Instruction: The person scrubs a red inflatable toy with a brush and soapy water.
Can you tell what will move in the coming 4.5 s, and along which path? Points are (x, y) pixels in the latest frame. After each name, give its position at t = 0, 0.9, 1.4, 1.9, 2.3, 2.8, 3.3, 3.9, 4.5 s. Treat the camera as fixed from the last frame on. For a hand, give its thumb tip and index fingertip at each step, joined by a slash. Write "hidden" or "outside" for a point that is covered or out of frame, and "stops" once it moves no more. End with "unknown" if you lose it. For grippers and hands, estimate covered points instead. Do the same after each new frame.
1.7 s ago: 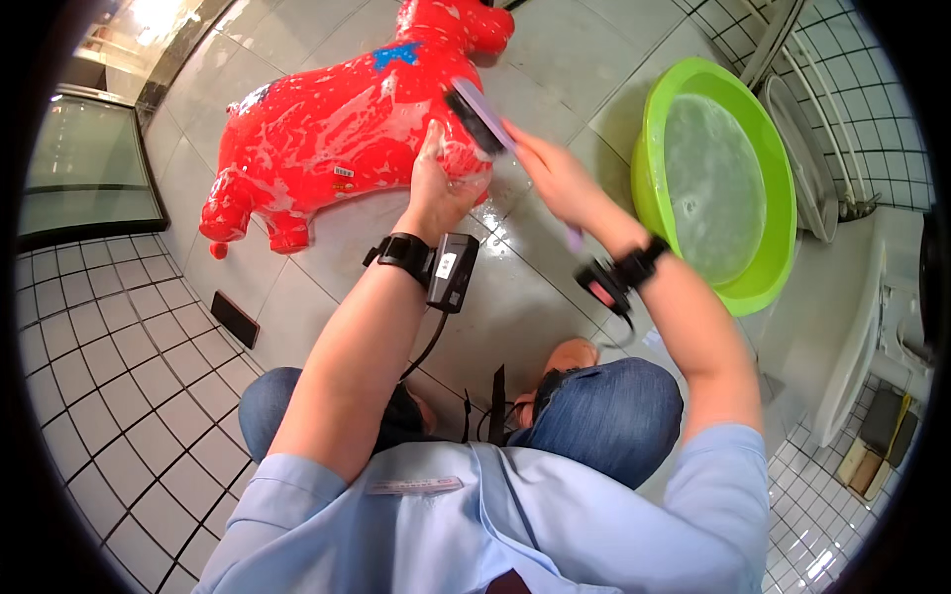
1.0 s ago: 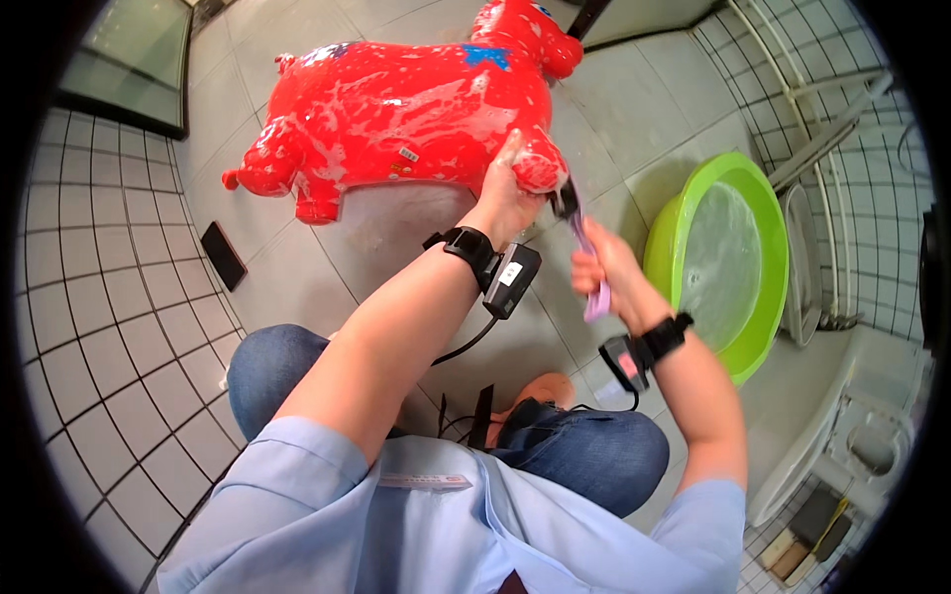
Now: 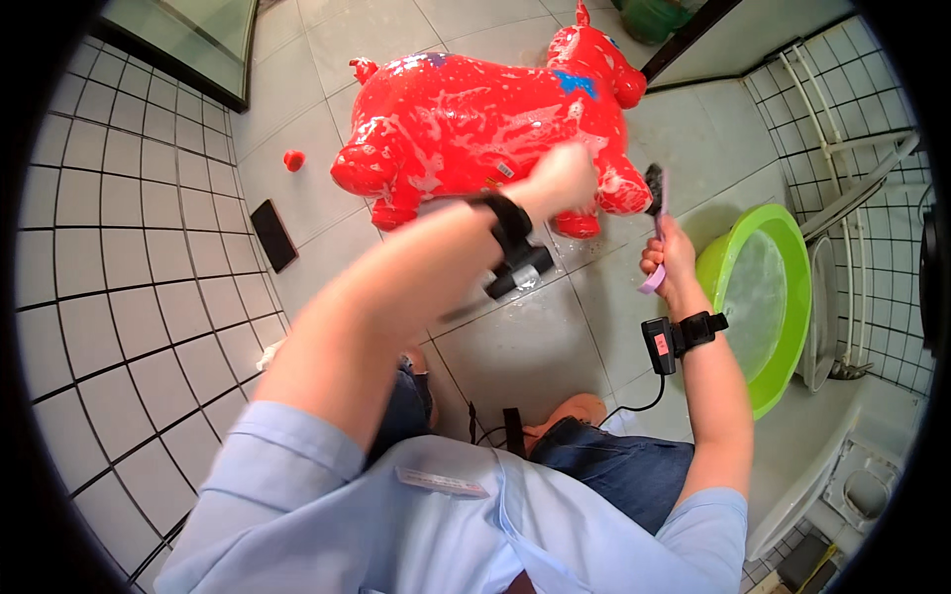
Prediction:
red inflatable toy horse: (487, 126) (496, 132) (508, 124) (519, 130) (514, 126) (519, 136) (537, 114) (539, 119) (520, 134)
purple scrub brush: (658, 211) (447, 188) (590, 144) (559, 123) (497, 159) (581, 132) (560, 249) (598, 205) (586, 182)
left hand: (576, 185)/(569, 181) (405, 175)/(407, 165) (437, 185)/(441, 181) (465, 199)/(467, 197) (465, 190)/(458, 203) (436, 243)/(503, 227) (497, 215)/(544, 153) (518, 124)/(558, 41) (575, 135)/(608, 59)
right hand: (666, 213)/(660, 219) (470, 228)/(481, 186) (536, 196)/(555, 167) (560, 170)/(573, 138) (540, 185)/(538, 149) (564, 188)/(571, 149) (541, 269)/(571, 250) (582, 242)/(603, 218) (583, 225)/(596, 193)

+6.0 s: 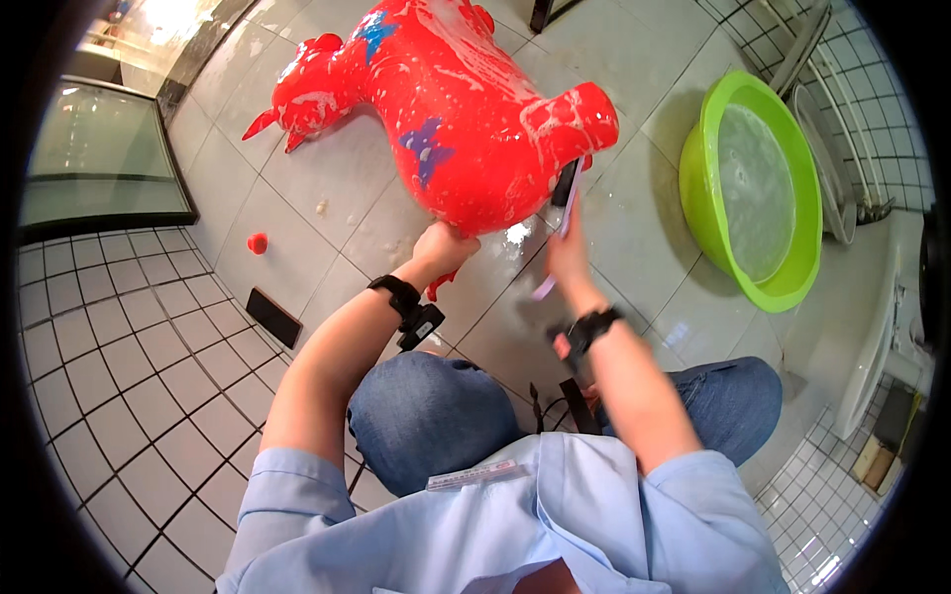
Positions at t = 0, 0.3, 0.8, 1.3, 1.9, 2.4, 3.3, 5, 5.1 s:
red inflatable toy horse: (453, 107) (449, 108) (452, 114) (463, 103) (469, 95) (468, 94) (442, 66) (508, 58) (521, 50)
purple scrub brush: (566, 200) (577, 189) (582, 183) (571, 231) (514, 107) (513, 154) (568, 16) (703, 74) (744, 55)
left hand: (474, 241)/(466, 236) (472, 245)/(461, 241) (480, 246)/(470, 246) (514, 256)/(504, 253) (525, 253)/(517, 250) (523, 253)/(512, 253) (448, 203)/(453, 192) (546, 173)/(568, 90) (531, 175)/(555, 118)
right hand: (556, 232)/(580, 188) (568, 200)/(582, 158) (570, 201)/(584, 156) (565, 271)/(581, 231) (572, 161)/(532, 128) (572, 183)/(528, 157) (582, 56)/(585, 15) (698, 120)/(700, 122) (726, 92)/(727, 94)

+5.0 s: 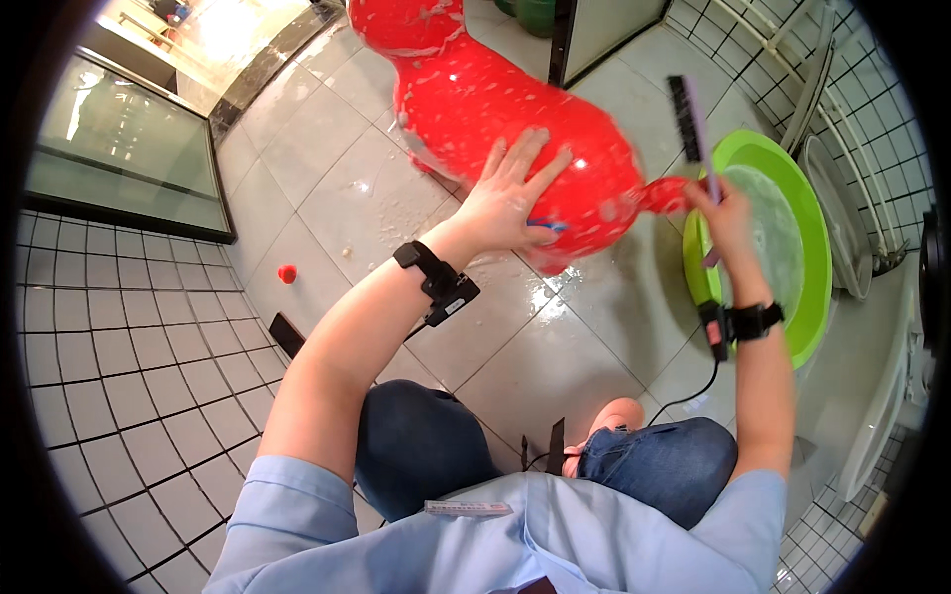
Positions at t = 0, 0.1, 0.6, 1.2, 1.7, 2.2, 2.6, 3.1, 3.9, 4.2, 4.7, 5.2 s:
red inflatable toy horse: (513, 131) (532, 121) (530, 118) (531, 115) (521, 111) (516, 112) (521, 146) (513, 167) (516, 164) (509, 167) (539, 143) (512, 146)
purple scrub brush: (694, 137) (736, 111) (652, 93) (604, 76) (544, 74) (549, 100) (582, 161) (489, 158) (499, 149) (526, 132) (684, 159) (514, 167)
left hand: (543, 237)/(562, 161) (530, 239)/(552, 187) (498, 154)/(456, 145) (466, 119)/(434, 96) (389, 89)/(390, 75) outside (428, 37)/(403, 12) (391, 139)/(386, 65) (413, 129)/(393, 83) (405, 134)/(381, 75) (402, 132)/(373, 62) (367, 132)/(349, 73)
right hand: (688, 183)/(693, 185) (718, 152)/(722, 153) (667, 133)/(673, 100) (613, 112)/(615, 89) (558, 96)/(560, 70) (573, 130)/(577, 109) (606, 195)/(607, 153) (486, 220)/(516, 171) (481, 231)/(527, 174) (517, 204)/(552, 152) (675, 194)/(698, 153) (570, 215)/(558, 151)

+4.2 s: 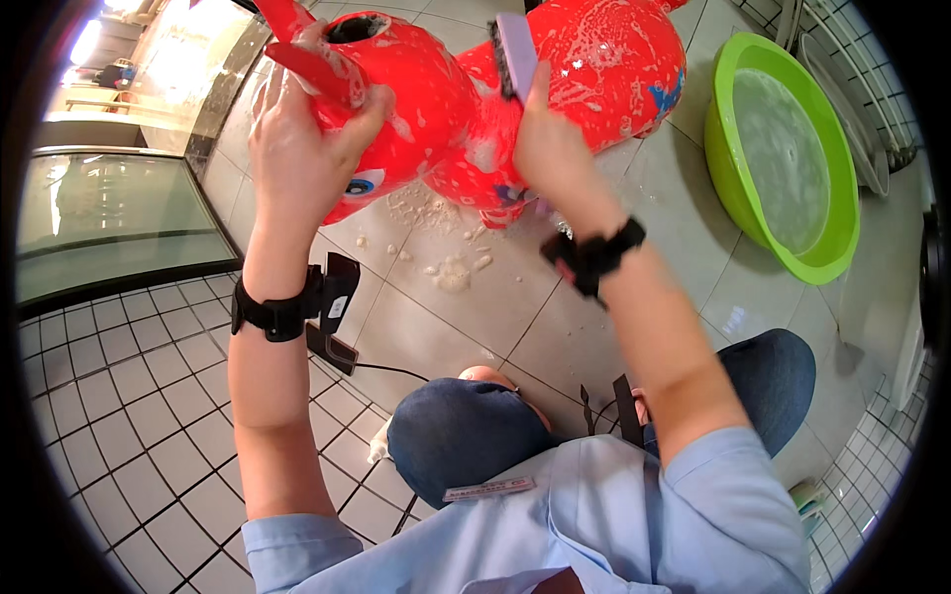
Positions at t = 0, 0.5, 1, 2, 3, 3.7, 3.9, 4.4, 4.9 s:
red inflatable toy horse: (513, 104) (540, 69) (510, 79) (501, 102) (514, 76) (538, 72) (526, 66) (536, 74) (525, 72)
purple scrub brush: (517, 67) (689, 67) (513, 107) (565, 73) (554, 88) outside (518, 66) (650, 9) (563, 79)
left hand: (382, 96)/(336, 40) (378, 95)/(323, 29) (338, 107)/(299, 51) (376, 197)/(357, 151) (374, 177)/(313, 144) (399, 214)/(343, 150) (390, 209)/(334, 153) (403, 215)/(339, 150) (394, 214)/(334, 157)
right hand: (527, 145)/(551, 83) (689, 105)/(702, 59) (586, 145)/(557, 80) (586, 115)/(575, 46) (600, 135)/(578, 61) (642, 39)/outside (592, 97)/(572, 38) (667, 69)/(667, 11) (627, 127)/(615, 67)

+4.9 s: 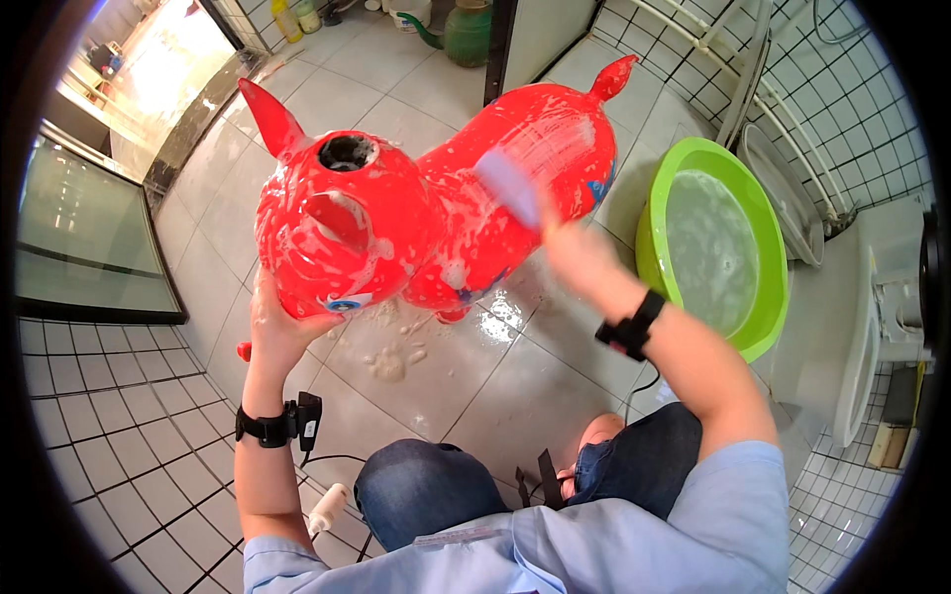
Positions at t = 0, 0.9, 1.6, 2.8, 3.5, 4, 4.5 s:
red inflatable toy horse: (478, 190) (490, 189) (514, 187) (517, 184) (517, 187) (516, 188) (504, 178)
purple scrub brush: (513, 193) (706, 269) (592, 137) (500, 177) (534, 179) (527, 219) (502, 167)
left hand: (345, 314)/(295, 251) (326, 307)/(288, 263) (383, 306)/(345, 250) (398, 294)/(348, 237) (385, 290)/(339, 240) (392, 295)/(343, 233) (395, 292)/(343, 229)
right hand: (566, 242)/(562, 184) (703, 289)/(705, 282) (623, 190)/(617, 160) (526, 222)/(513, 188) (575, 220)/(563, 182) (566, 253)/(542, 222) (540, 228)/(517, 188)

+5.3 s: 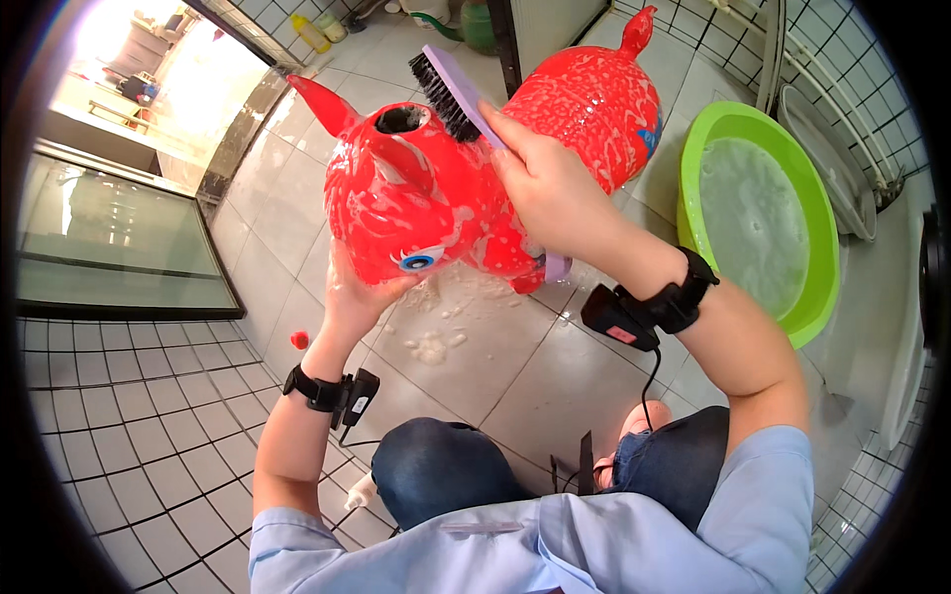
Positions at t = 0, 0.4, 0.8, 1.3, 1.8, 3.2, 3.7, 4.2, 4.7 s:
red inflatable toy horse: (513, 156) (496, 162) (498, 175) (505, 173) (493, 172) (531, 164) (561, 179) (539, 174) (541, 168)
purple scrub brush: (458, 107) (439, 112) (461, 127) (555, 172) (372, 256) (755, 237) (715, 171) (558, 123) (590, 124)
left hand: (416, 278)/(366, 222) (411, 273)/(363, 221) (414, 271)/(367, 217) (380, 241)/(367, 211) (358, 225)/(379, 205) (355, 238)/(369, 227) (421, 195)/(371, 100) (442, 192)/(409, 106) (445, 192)/(417, 105)
right hand: (508, 176)/(495, 130) (509, 198)/(491, 134) (526, 193)/(510, 132) (599, 231)/(583, 180) (487, 272)/(415, 258) (751, 264)/(753, 241) (719, 232)/(722, 198) (596, 169)/(586, 139) (624, 169)/(617, 137)

